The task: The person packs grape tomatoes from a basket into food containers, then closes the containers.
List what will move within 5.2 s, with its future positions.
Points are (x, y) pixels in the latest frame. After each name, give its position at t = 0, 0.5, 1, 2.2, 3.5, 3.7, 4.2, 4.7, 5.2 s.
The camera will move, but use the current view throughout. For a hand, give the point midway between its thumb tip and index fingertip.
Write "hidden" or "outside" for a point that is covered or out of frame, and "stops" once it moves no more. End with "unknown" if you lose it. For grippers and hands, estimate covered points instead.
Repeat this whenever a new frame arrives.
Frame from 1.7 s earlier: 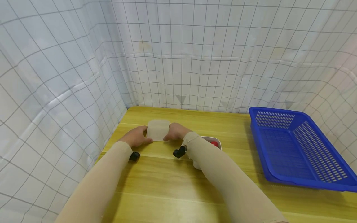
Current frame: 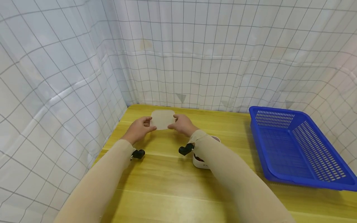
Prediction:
translucent square plastic lid: (163, 120) (170, 114) (183, 110) (205, 120) (208, 123) stops
left hand: (149, 122) (156, 116) (169, 112) (189, 117) (192, 114) (192, 115) (192, 114) (193, 117) (193, 119)
right hand: (165, 121) (173, 113) (188, 109) (211, 117) (215, 115) (215, 115) (217, 114) (218, 116) (219, 117)

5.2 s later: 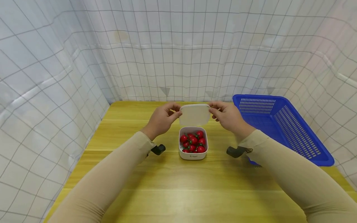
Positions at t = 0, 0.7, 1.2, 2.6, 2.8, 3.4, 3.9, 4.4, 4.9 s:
translucent square plastic lid: (194, 115) (195, 119) (195, 121) (193, 128) (193, 130) (194, 132) (194, 133) (193, 135) (193, 137)
left hand: (176, 113) (176, 118) (176, 121) (176, 131) (176, 132) (177, 137) (178, 139) (177, 141) (177, 144)
right hand: (202, 108) (203, 115) (202, 118) (201, 130) (200, 132) (201, 136) (201, 138) (199, 141) (199, 142)

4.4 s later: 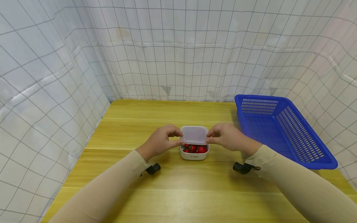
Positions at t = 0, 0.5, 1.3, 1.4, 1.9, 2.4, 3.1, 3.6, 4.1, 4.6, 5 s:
right hand: (201, 141) (200, 142) (199, 144) (199, 144) (199, 145) (197, 143) (197, 140) (197, 141) (195, 141) (191, 141) (191, 141)

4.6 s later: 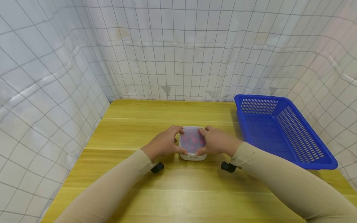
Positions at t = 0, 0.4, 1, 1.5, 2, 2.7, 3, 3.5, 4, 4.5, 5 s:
right hand: (191, 141) (190, 141) (190, 141) (191, 140) (197, 140) (200, 142) (199, 147) (198, 150) (197, 149) (198, 148) (198, 143)

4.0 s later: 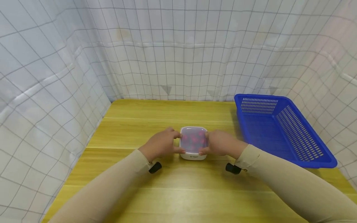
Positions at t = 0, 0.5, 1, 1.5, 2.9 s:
left hand: (178, 146) (177, 144) (178, 142) (181, 138) (181, 139)
right hand: (197, 148) (198, 147) (198, 142) (195, 141) (195, 140)

